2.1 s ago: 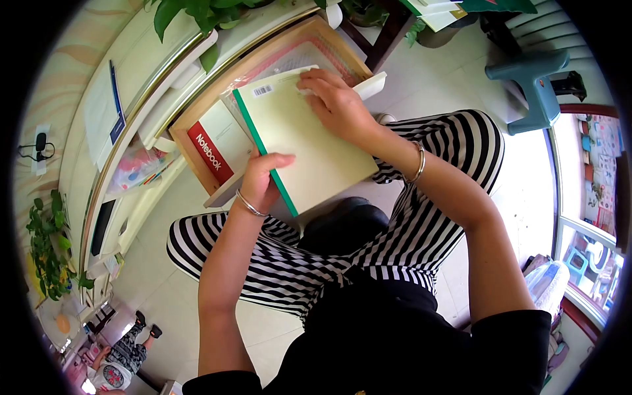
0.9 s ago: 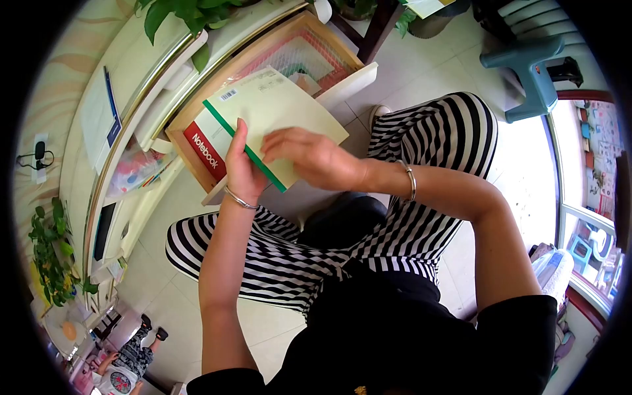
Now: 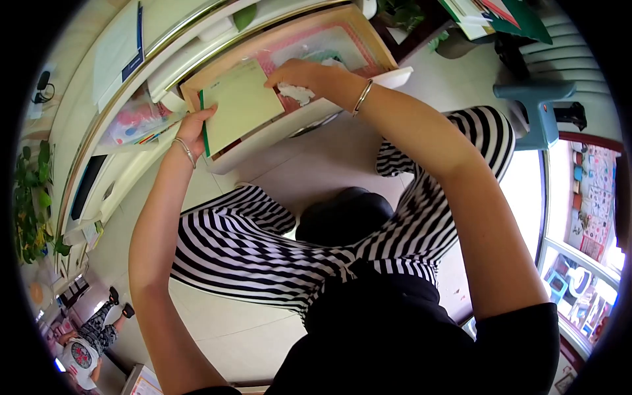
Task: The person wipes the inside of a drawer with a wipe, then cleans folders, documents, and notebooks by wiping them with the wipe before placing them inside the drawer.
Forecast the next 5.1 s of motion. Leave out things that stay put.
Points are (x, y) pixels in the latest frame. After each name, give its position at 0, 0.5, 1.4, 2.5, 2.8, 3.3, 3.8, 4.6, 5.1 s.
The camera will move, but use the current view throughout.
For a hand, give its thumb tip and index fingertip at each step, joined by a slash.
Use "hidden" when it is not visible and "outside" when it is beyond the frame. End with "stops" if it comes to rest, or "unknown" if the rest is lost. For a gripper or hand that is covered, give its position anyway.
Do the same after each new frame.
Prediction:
white notebook with teal band: (116, 51) (116, 51) (116, 51) (110, 47) (113, 47) (132, 39) (241, 55) (328, 107) (317, 111)
crumpled white wipe: (295, 94) (283, 105) hidden (155, 60) (156, 53) (224, 61) (356, 106) (408, 126) (348, 117)
left hand: (214, 105)/(222, 103) (230, 118)/(217, 109) (229, 134)/(235, 116) (104, 84)/(97, 86) (107, 85)/(103, 84) (113, 70)/(103, 64) (146, 60)/(149, 38) (299, 120)/(312, 106) (296, 140)/(314, 114)
right hand: (276, 92)/(273, 91) (270, 93)/(274, 93) (265, 103)/(265, 102) (135, 47)/(147, 41) (139, 40)/(150, 39) (177, 48)/(171, 47) (308, 63)/(287, 56) (391, 75)/(382, 84) (352, 158)/(320, 139)

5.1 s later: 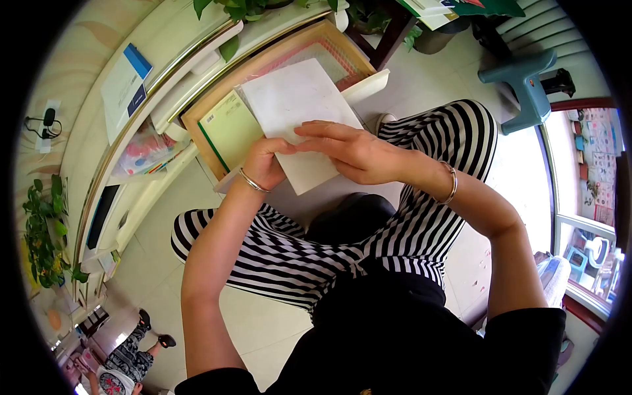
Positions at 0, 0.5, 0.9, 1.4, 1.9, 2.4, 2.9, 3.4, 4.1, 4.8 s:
white notebook with teal band: (301, 120) (313, 129) (315, 130) (314, 129) (294, 121) (316, 133) (326, 127) (324, 123) (326, 122) (308, 108)
crumpled white wipe: (328, 122) (269, 128) hidden hidden hidden (275, 119) hidden hidden hidden (294, 170)
left hand: (288, 147)/(300, 124) (296, 153)/(309, 131) (299, 151)/(312, 128) (292, 153)/(308, 130) (278, 151)/(293, 124) (297, 157)/(310, 131) (305, 152)/(320, 129) (306, 147)/(320, 123) (305, 142)/(319, 120) (277, 95)/(305, 97)
right hand: (335, 155)/(304, 142) (281, 119)/(254, 117) (314, 86)/(292, 75) (329, 111)/(307, 107) (339, 155)/(321, 157) (283, 108)/(263, 108) (321, 104)/(306, 101) (321, 105)/(302, 96) (313, 101)/(297, 88) (314, 161)/(302, 164)

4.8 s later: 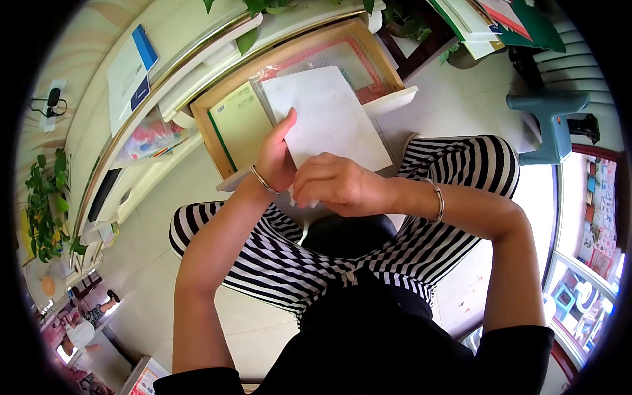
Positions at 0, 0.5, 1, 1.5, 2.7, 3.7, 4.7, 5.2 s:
white notebook with teal band: (324, 122) (336, 152) (302, 131) (338, 162) (302, 126) (276, 127) (289, 103) (290, 152)
crumpled white wipe: (299, 201) (333, 88) (335, 161) (287, 133) (335, 95) (261, 207) (371, 125) (383, 192)
left hand: (292, 110)/(322, 113) (301, 150)/(323, 147) (283, 149)/(301, 134) (312, 178)/(328, 154) (276, 149)/(291, 129) (281, 130)/(300, 144) (277, 153)/(296, 138) (275, 172)/(292, 145)
right hand: (321, 192)/(308, 198) (348, 94)/(328, 89) (348, 158)/(331, 163) (311, 131)/(288, 132) (353, 102)/(332, 100) (260, 189)/(241, 191) (357, 88)/(349, 82) (377, 150)/(368, 162)

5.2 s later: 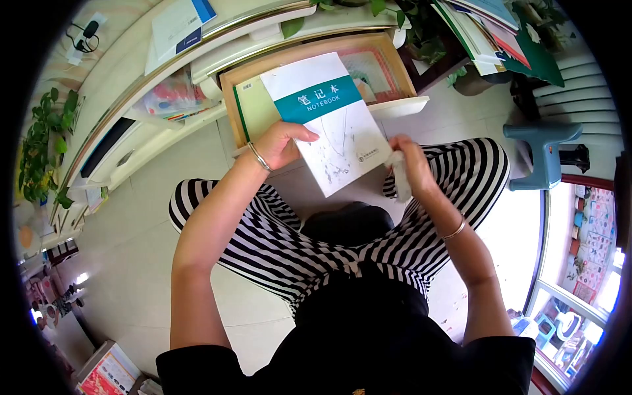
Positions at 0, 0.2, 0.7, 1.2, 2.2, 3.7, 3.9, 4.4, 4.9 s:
white notebook with teal band: (325, 120) (317, 101) (339, 142) (333, 139) (329, 117) (269, 102) (273, 103) (267, 104) (263, 103)
crumpled white wipe: (399, 175) (380, 155) (316, 96) (283, 102) (314, 167) (311, 114) (313, 119) (305, 112) (293, 103)
left hand: (310, 134)/(326, 116) (295, 121)/(316, 100) (314, 153)/(329, 132) (297, 127)/(317, 115) (302, 94)/(318, 97) (262, 122)/(252, 118) (270, 126)/(259, 119) (283, 139)/(273, 126) (259, 92)/(262, 90)
right hand: (399, 135)/(388, 147) (399, 85)/(396, 90) (302, 64)/(305, 57) (301, 108)/(284, 87) (337, 165)/(321, 155) (291, 104)/(296, 105) (294, 107)/(301, 107) (288, 112)/(300, 110) (268, 85)/(277, 85)

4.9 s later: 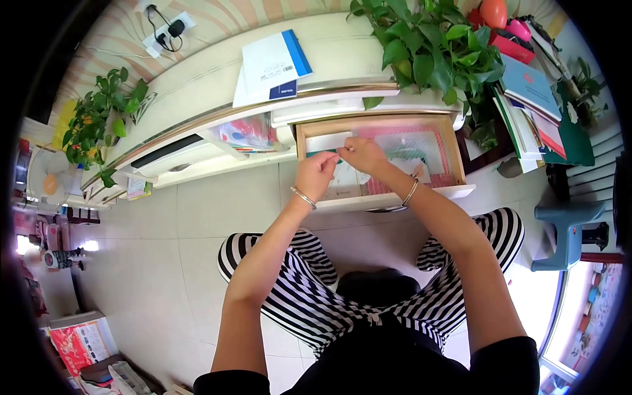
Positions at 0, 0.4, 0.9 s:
crumpled white wipe: (359, 175) (318, 103) (310, 78)
left hand: (334, 160)/(336, 158) (262, 98)/(258, 86) (247, 82)/(247, 80)
right hand: (341, 153)/(348, 154) (302, 78)/(307, 74) (297, 64)/(301, 68)

